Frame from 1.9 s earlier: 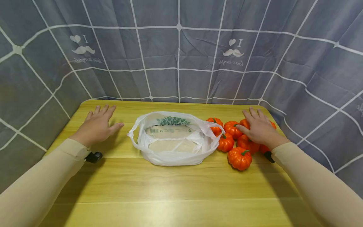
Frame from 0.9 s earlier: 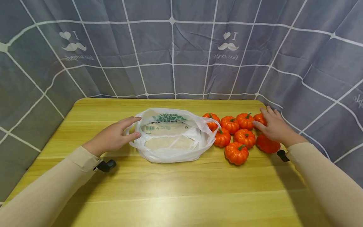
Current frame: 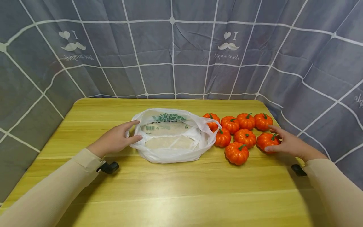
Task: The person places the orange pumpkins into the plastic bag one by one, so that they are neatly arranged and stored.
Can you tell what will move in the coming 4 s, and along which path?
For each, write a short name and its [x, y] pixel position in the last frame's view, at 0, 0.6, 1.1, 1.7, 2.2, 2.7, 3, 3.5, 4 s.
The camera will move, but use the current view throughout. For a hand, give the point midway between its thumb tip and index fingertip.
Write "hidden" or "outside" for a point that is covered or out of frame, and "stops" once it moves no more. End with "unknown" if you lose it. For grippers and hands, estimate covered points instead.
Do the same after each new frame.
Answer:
small orange pumpkin: [268, 143] [267, 142] [267, 142] [267, 142] [267, 142] [265, 129] [243, 124] [198, 120] [169, 122]
right hand: [266, 138] [263, 142] [262, 142] [262, 142] [263, 142] [260, 128] [238, 122] [194, 119] [164, 121]

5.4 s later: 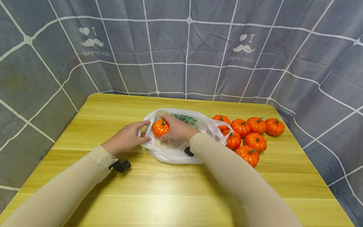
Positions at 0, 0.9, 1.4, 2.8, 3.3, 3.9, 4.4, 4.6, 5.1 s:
left hand: [148, 131] [148, 130] [148, 130] [143, 131] stops
right hand: [158, 127] [161, 126] [167, 121] [276, 119] [273, 123] stops

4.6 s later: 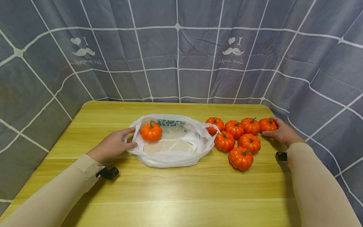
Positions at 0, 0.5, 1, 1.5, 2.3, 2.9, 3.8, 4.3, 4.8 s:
small orange pumpkin: [268, 125] [267, 126] [268, 126] [273, 120] [252, 103] [214, 107] [175, 125] [172, 130] [170, 133]
right hand: [266, 125] [266, 125] [266, 125] [272, 119] [250, 102] [211, 106] [172, 124] [168, 129] [167, 132]

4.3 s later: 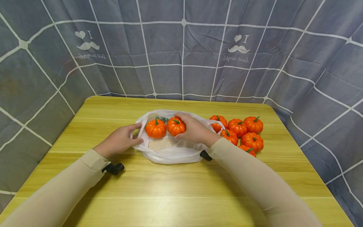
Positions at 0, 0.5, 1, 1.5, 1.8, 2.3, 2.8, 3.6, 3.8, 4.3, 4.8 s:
right hand: [173, 126] [171, 130] [172, 129] [172, 128] [172, 128] [173, 126] [173, 126] [201, 103] [223, 98] [253, 107] [256, 117]

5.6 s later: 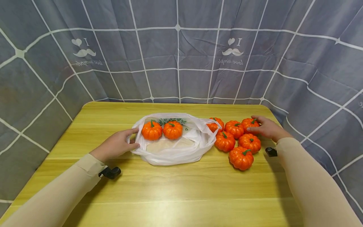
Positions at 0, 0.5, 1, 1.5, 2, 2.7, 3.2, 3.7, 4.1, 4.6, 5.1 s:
small orange pumpkin: [250, 125] [250, 125] [250, 126] [250, 125] [250, 125] [250, 125] [255, 119] [238, 105] [217, 109] [190, 125] [190, 132]

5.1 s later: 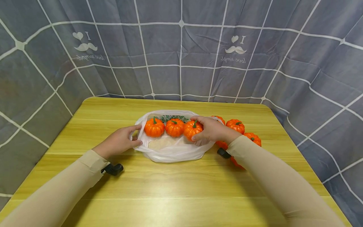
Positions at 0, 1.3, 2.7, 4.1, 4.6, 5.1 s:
right hand: [189, 128] [191, 126] [191, 122] [233, 109] [242, 120] [248, 131]

